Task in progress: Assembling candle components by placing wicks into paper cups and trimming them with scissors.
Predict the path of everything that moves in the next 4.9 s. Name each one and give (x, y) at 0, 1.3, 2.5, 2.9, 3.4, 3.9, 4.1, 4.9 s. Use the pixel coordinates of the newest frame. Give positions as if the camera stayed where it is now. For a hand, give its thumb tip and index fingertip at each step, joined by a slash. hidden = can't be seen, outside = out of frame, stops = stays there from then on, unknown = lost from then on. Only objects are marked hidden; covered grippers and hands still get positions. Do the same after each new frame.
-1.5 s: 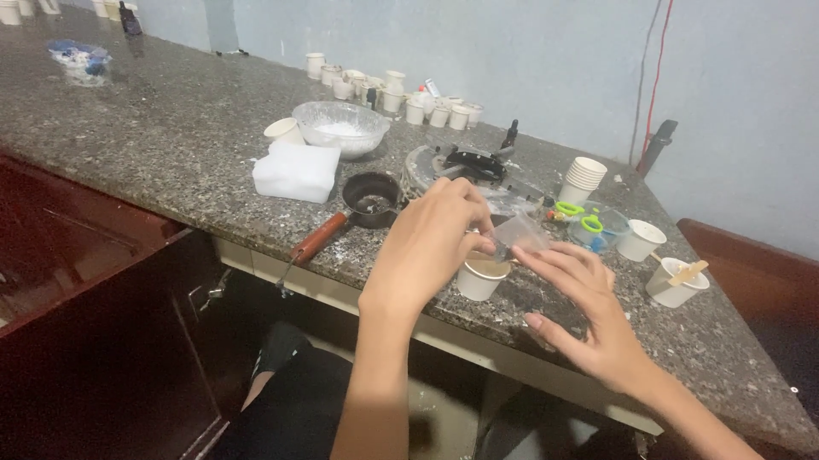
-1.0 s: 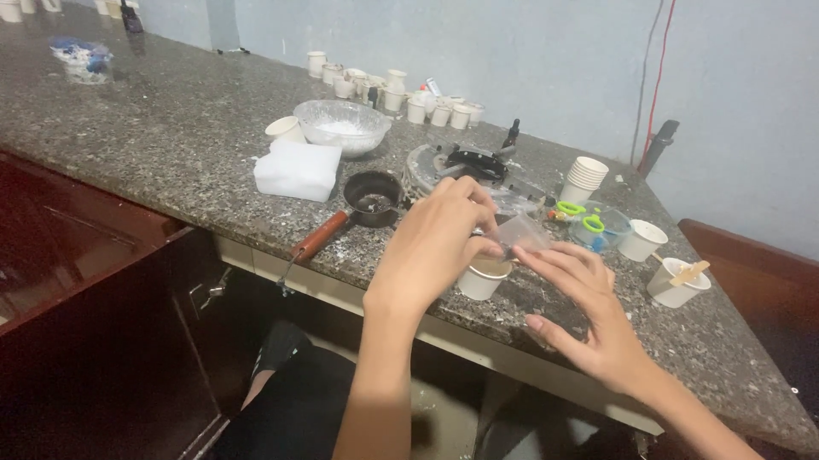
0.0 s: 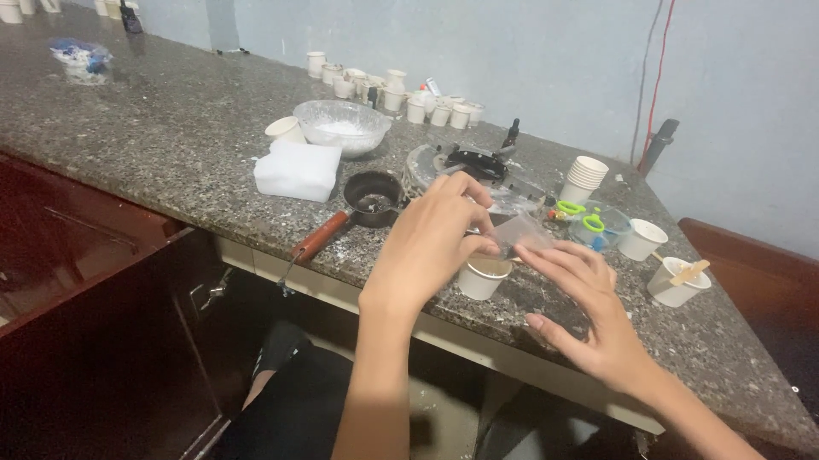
small clear plastic bag of glitter: (518, 234) (513, 235) (489, 222) (491, 227) (488, 217) (491, 217) (490, 219) (510, 225)
left hand: (495, 248)/(486, 245) (495, 254)/(487, 247) (472, 240)/(459, 237) (474, 243)/(464, 243) (474, 236)/(462, 237) (477, 237)/(460, 240) (475, 234)/(463, 237) (491, 236)/(477, 239)

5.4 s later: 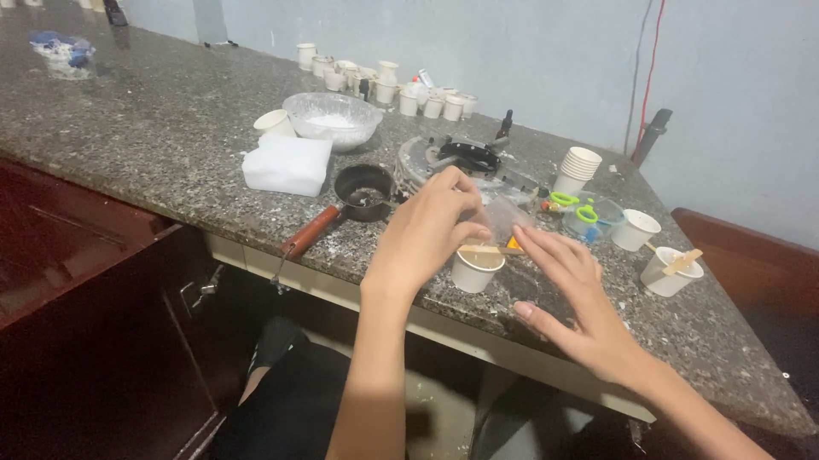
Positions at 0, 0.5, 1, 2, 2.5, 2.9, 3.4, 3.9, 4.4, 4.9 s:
small clear plastic bag of glitter: (504, 217) (503, 215) (503, 215) (500, 214) (486, 208) (504, 223) (504, 229) stops
left hand: (487, 231)/(473, 236) (488, 234)/(472, 234) (485, 231)/(465, 234) (480, 223)/(471, 217) (461, 217)/(453, 221) (482, 237)/(474, 239) (492, 250)/(474, 255) (497, 255)/(471, 253) (495, 255)/(474, 252) (493, 250)/(481, 249)

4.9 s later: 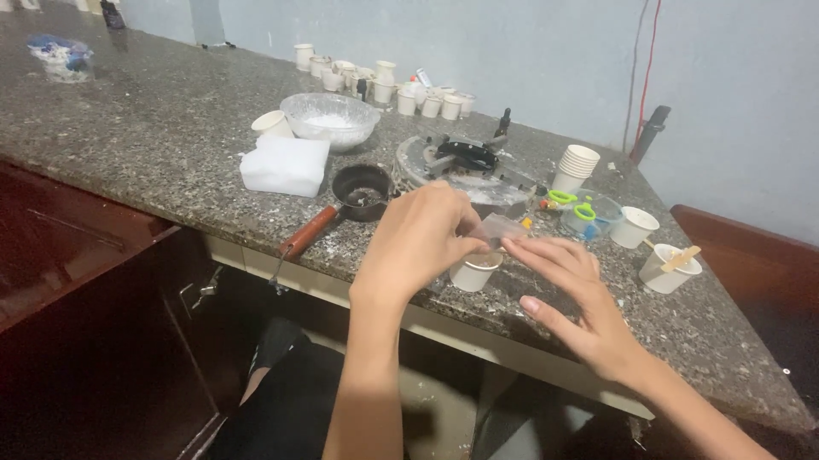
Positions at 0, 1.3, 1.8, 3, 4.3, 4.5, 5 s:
small clear plastic bag of glitter: (502, 229) (486, 221) (483, 220) (492, 225) (491, 233) (492, 223) (487, 227)
left hand: (489, 249)/(478, 249) (473, 236)/(468, 238) (472, 240)/(459, 241) (471, 245)/(474, 235) (471, 252)/(472, 246) (473, 247)/(473, 239) (474, 251)/(468, 247)
right hand: (524, 301)/(508, 248) (546, 282)/(516, 240) (555, 265)/(526, 230) (527, 285)/(497, 248) (533, 291)/(492, 253) (536, 291)/(493, 252) (552, 285)/(494, 252)

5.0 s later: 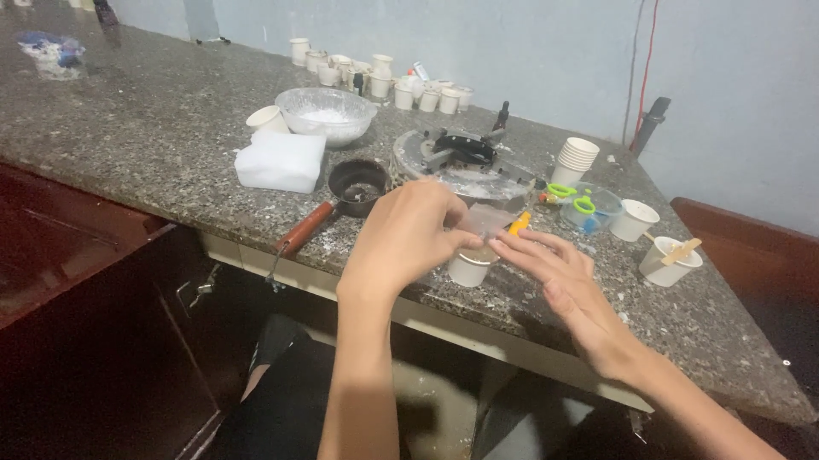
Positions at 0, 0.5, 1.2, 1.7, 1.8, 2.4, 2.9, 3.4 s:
small clear plastic bag of glitter: (485, 221) (468, 210) (172, 163) (190, 170) (194, 172) (225, 184) stops
paper cup of wax with wooden stick: (470, 266) (470, 266) (470, 266) (470, 266) (470, 266) (481, 260) (536, 247) (660, 310)
left hand: (472, 246)/(466, 241) (479, 231)/(479, 210) (173, 170)/(160, 150) (228, 136)/(201, 96) (303, 152)/(294, 110) (499, 286)/(499, 201) (571, 298)/(570, 212) (692, 332)/(694, 248)
right hand: (551, 280)/(493, 247) (572, 266)/(522, 221) (557, 265)/(522, 222) (575, 256)/(549, 210) (570, 250)/(554, 207) (591, 237)/(585, 197) (610, 257)/(597, 196) (614, 280)/(607, 209)

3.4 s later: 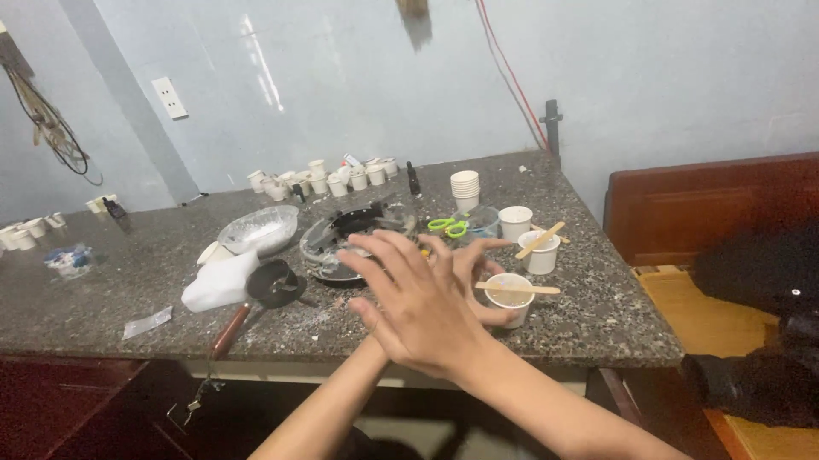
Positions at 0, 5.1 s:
left hand: (521, 312)/(510, 241) (253, 366)/(238, 371)
right hand: (351, 305)/(342, 257) (261, 235)/(271, 227)

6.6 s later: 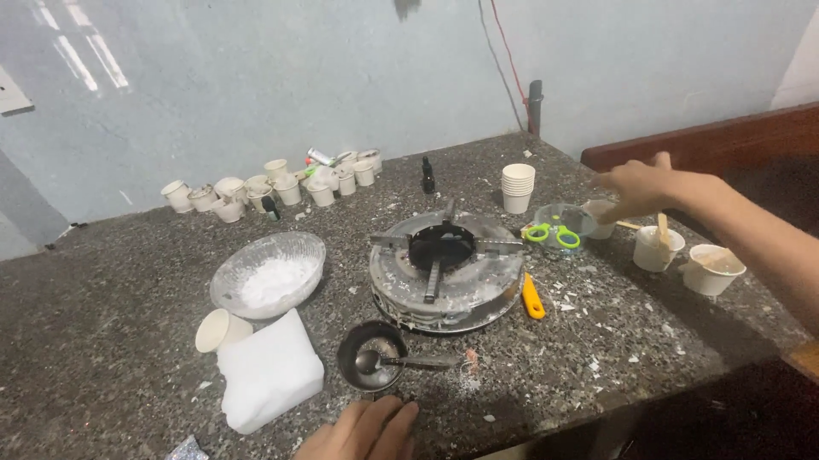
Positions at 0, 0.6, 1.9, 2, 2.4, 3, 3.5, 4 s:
white paper cup: (599, 218) (602, 183) (431, 431) (431, 434) (459, 432) (538, 359) (576, 360) (567, 356)
left hand: (409, 437)/(416, 404) (409, 438)/(417, 410) (445, 444)/(410, 380) (439, 439)/(410, 392) (469, 455)/(441, 400) (545, 383)/(501, 375) (558, 440)/(537, 411) outside
right hand: (595, 220)/(588, 185) (595, 213)/(586, 167) (440, 447)/(410, 392) (446, 442)/(411, 400) outside/(493, 450) (561, 364)/(554, 355) (599, 358)/(593, 353) (594, 362)/(582, 348)

